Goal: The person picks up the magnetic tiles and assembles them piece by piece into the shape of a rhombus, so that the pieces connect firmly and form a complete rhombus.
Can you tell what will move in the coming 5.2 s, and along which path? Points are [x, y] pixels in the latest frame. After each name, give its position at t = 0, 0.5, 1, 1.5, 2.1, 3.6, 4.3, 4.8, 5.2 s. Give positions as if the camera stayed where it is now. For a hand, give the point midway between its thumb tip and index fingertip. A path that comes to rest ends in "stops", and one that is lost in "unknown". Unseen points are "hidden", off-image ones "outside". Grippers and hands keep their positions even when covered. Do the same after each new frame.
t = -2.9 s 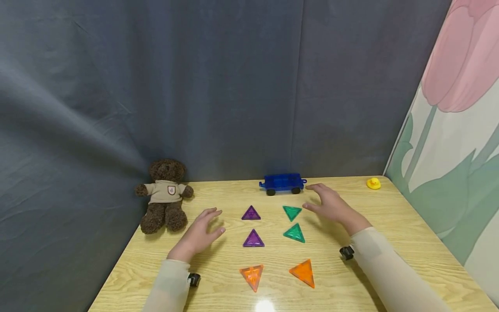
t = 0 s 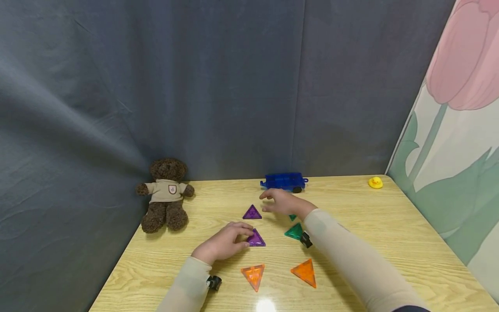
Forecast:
purple triangular magnetic tile: [256, 239] [252, 237] [237, 231] [230, 229] [237, 229] [249, 229] stops
purple triangular magnetic tile: [252, 213] [252, 213] [251, 214] [255, 213] [265, 215] [268, 209] stops
left hand: [258, 240] [254, 242] [241, 237] [233, 235] [240, 235] [252, 238] stops
right hand: [266, 203] [262, 210] [260, 213] [265, 215] [274, 214] [274, 209] stops

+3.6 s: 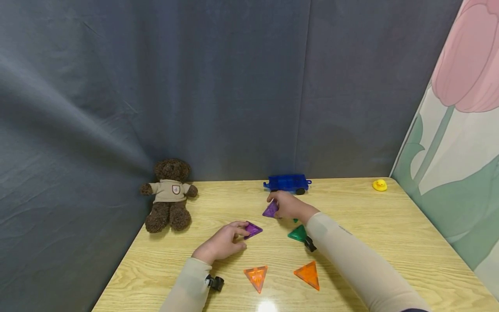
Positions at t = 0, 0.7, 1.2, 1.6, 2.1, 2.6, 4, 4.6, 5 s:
purple triangular magnetic tile: [271, 211] [272, 211] [271, 210] [270, 209] [269, 211] [265, 213] [258, 219] stops
right hand: [277, 210] [281, 212] [280, 211] [279, 210] [277, 212] [274, 215] [270, 224] stops

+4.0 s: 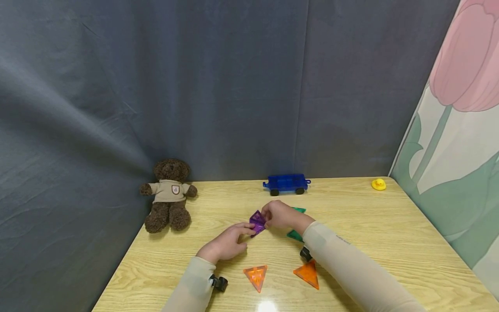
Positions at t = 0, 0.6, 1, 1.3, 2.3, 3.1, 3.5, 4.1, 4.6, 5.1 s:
orange triangular magnetic tile: [256, 276] [256, 276] [256, 276] [256, 276] [256, 276] [258, 277] [253, 270] [245, 259] [241, 255] [240, 254]
left hand: [257, 238] [259, 239] [260, 238] [260, 237] [262, 254] [262, 266] [257, 262] [248, 253] [246, 251] [246, 255]

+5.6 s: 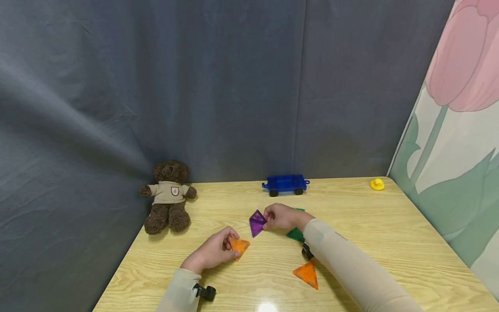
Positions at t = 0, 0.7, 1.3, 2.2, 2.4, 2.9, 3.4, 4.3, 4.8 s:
orange triangular magnetic tile: [239, 247] [234, 235] [233, 229] [238, 223] [239, 222] [241, 222] [243, 221] [246, 222] [247, 222]
left hand: [244, 247] [239, 233] [237, 225] [242, 222] [243, 221] [245, 220] [249, 221] [253, 222] [254, 223]

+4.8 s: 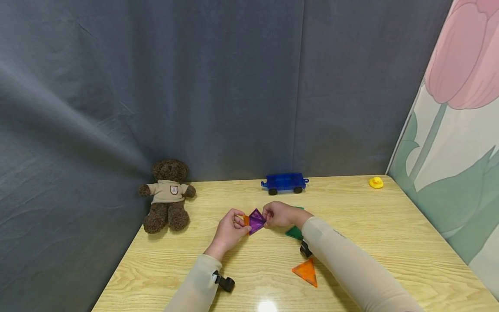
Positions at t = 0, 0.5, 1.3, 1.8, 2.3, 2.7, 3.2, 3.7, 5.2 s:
purple triangular magnetic tile: [257, 216] [257, 219] [256, 220] [255, 220] [254, 220] [252, 221] [250, 221] stops
right hand: [271, 225] [271, 224] [270, 224] [274, 224] [279, 218] [288, 217] [301, 211] [307, 208] [313, 210]

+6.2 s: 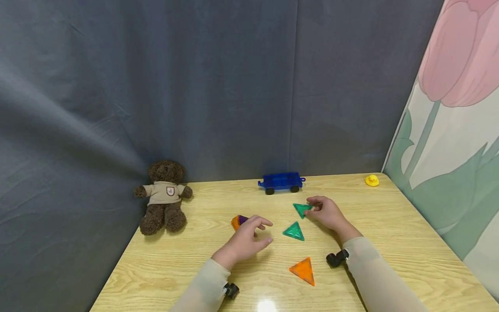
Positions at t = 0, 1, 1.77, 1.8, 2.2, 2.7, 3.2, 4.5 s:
green triangular magnetic tile: [295, 231] [295, 231] [296, 231] [296, 231] [291, 229] [289, 228] [289, 228] [283, 225]
left hand: [278, 231] [295, 240] [300, 246] [300, 246] [295, 245] [292, 243] [291, 241] [288, 237]

